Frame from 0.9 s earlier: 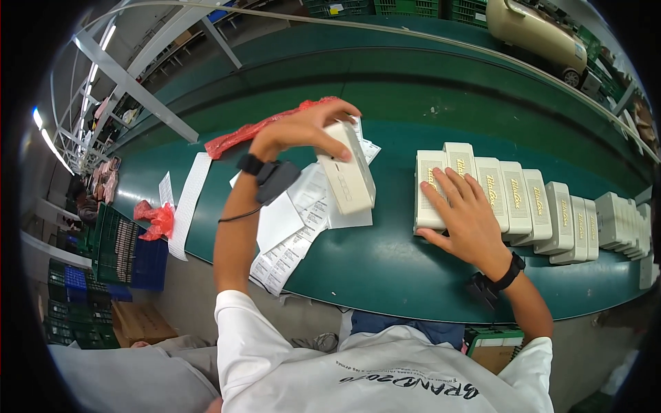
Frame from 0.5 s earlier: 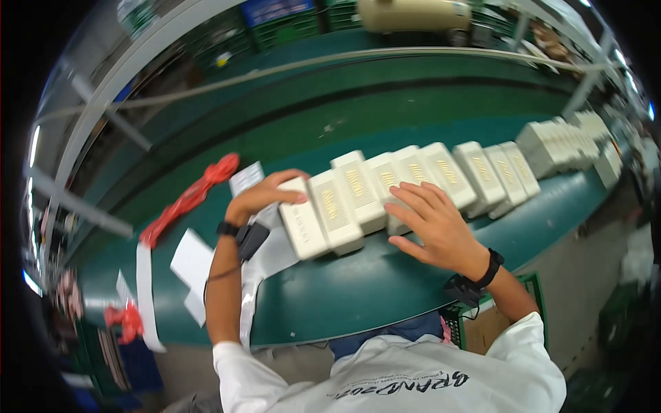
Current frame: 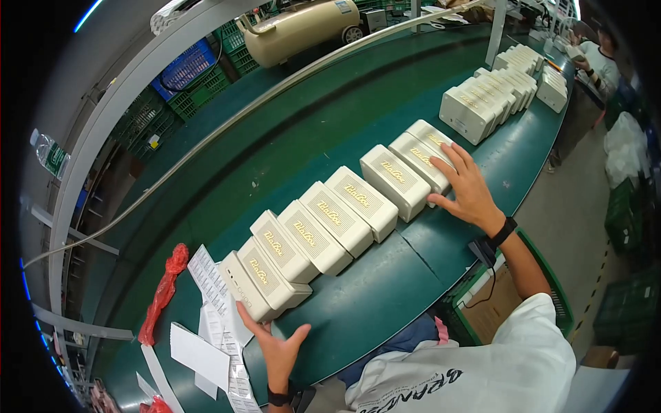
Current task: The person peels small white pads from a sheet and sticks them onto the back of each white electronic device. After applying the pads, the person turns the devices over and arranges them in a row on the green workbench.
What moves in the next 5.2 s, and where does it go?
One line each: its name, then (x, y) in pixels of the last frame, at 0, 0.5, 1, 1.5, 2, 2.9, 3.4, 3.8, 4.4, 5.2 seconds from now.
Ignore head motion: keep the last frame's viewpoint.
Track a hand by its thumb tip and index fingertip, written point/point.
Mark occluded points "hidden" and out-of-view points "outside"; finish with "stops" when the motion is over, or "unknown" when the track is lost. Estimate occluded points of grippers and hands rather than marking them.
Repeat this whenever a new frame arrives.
white speaker with buttons showing: (242, 286) (245, 277) (239, 277) (235, 283) (241, 273) (250, 288) (250, 291) (239, 301) stops
white speaker with gold logo: (266, 275) (271, 264) (268, 273) (268, 282) (269, 275) (268, 285) (260, 288) (242, 301) stops
white speaker with gold logo: (280, 247) (287, 243) (281, 244) (277, 232) (292, 225) (314, 216) (292, 227) (292, 227) (301, 237) (306, 252)
white speaker with gold logo: (311, 237) (317, 239) (315, 244) (317, 241) (317, 238) (336, 228) (300, 237) (300, 237) (331, 222) (346, 221)
white speaker with gold logo: (335, 217) (343, 219) (344, 227) (354, 231) (358, 227) (377, 206) (358, 210) (341, 214) (360, 202) (364, 204)
white speaker with gold logo: (362, 200) (372, 204) (378, 214) (392, 231) (387, 231) (385, 207) (380, 197) stops
white speaker with gold logo: (395, 180) (397, 183) (406, 197) (427, 223) (426, 221) (420, 192) (411, 183) stops
white speaker with gold logo: (419, 162) (420, 176) (435, 189) (463, 225) (448, 220) (438, 186) (437, 179) stops
white speaker with gold logo: (434, 142) (437, 159) (458, 170) (495, 214) (473, 210) (460, 177) (454, 168) stops
left hand: (301, 325)/(243, 297) (257, 295)/(233, 270) (249, 287)/(237, 265) (256, 311)/(240, 267) (270, 308)/(252, 258) (280, 326)/(260, 267) (281, 321)/(248, 267) (261, 233)/(261, 189) (286, 220)/(306, 202) (288, 232)/(310, 212)
right hand: (432, 198)/(434, 160) (431, 188)/(437, 150) (429, 195)/(444, 162) (458, 231)/(483, 199) (471, 221)/(490, 191) (502, 182)/(523, 185) (320, 208)/(332, 183) (359, 244)/(389, 220) (375, 237)/(408, 214) (382, 237)/(414, 218)

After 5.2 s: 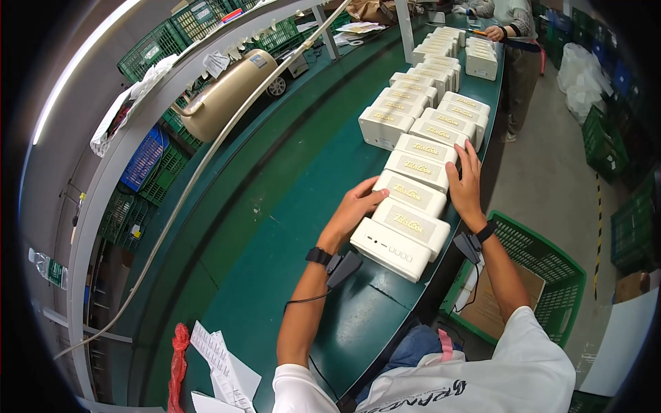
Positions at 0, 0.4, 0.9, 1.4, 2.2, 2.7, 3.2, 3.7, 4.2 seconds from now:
white speaker with buttons showing: (389, 250) (389, 250) (389, 250) (395, 249) (412, 247) (411, 246) (407, 246) (405, 242) (406, 240)
white speaker with gold logo: (411, 224) (411, 224) (417, 229) (415, 227) (427, 218) (423, 218) (422, 219) (424, 216) (429, 213)
white speaker with gold logo: (409, 194) (415, 195) (420, 196) (416, 196) (427, 192) (423, 191) (420, 191) (429, 183) (439, 177)
white speaker with gold logo: (417, 169) (419, 169) (423, 171) (421, 170) (428, 168) (419, 167) (422, 167) (434, 161) (444, 155)
white speaker with gold logo: (426, 150) (429, 150) (429, 150) (429, 151) (432, 148) (417, 148) (428, 149) (441, 144) (452, 137)
white speaker with gold logo: (439, 133) (439, 133) (439, 133) (440, 134) (440, 131) (438, 132) (435, 132) (452, 130) (461, 126)
white speaker with gold logo: (448, 122) (448, 122) (448, 122) (449, 123) (446, 118) (443, 119) (440, 120) (461, 119) (469, 114)
white speaker with gold logo: (462, 112) (462, 112) (462, 112) (461, 112) (459, 107) (456, 110) (452, 110) (474, 110) (481, 105)
white speaker with gold logo: (467, 102) (467, 102) (467, 102) (467, 103) (464, 98) (456, 99) (457, 100) (480, 101) (488, 96)
left hand: (387, 188)/(386, 178) (378, 177)/(367, 166) (396, 178)/(391, 164) (397, 279)/(368, 216) (424, 274)/(389, 219) (423, 274)/(387, 221) (418, 271)/(382, 217) (413, 265)/(384, 206) (418, 263)/(390, 202)
right hand: (447, 164)/(457, 146) (452, 197)/(458, 171) (447, 202)/(457, 175) (477, 114)/(493, 106) (473, 111)/(487, 104) (396, 132)/(413, 114) (447, 113)/(459, 101) (481, 117)/(492, 108) (490, 110)/(501, 101)

